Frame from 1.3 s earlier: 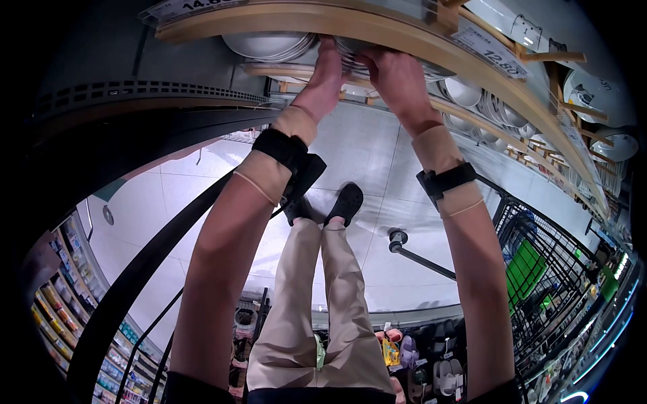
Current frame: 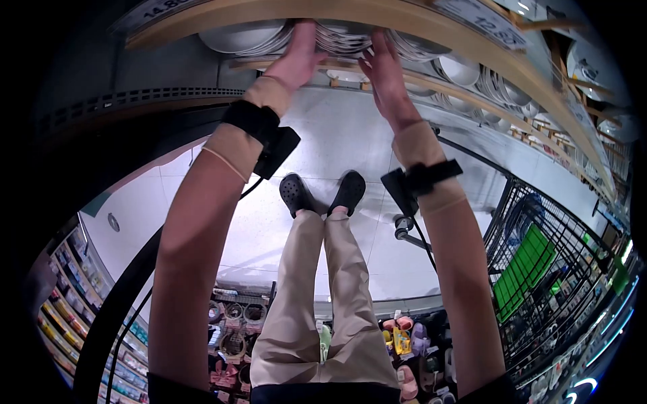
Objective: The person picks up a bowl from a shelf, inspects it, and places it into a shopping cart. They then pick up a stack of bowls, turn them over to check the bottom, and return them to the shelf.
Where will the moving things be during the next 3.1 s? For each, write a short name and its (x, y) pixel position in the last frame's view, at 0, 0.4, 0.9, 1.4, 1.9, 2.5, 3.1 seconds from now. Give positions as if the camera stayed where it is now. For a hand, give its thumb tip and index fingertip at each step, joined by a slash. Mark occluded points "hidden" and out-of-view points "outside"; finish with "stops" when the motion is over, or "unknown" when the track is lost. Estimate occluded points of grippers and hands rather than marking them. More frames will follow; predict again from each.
stack of white shallow bowls: (417, 47) (417, 47) (417, 47) (417, 47) (417, 47) (438, 57) (431, 55)
left hand: (312, 8)/(318, 11) (320, 4)/(324, 11) (318, 5)/(319, 8) (314, 4)/(318, 8) (312, 3)/(318, 8) (411, 37)/(394, 37) (409, 32)/(397, 31)
right hand: (374, 32)/(369, 34) (373, 25)/(361, 22) (368, 25)/(362, 21) (371, 28)/(371, 20) (364, 31)/(372, 27) (460, 49)/(450, 54) (438, 38)/(429, 38)

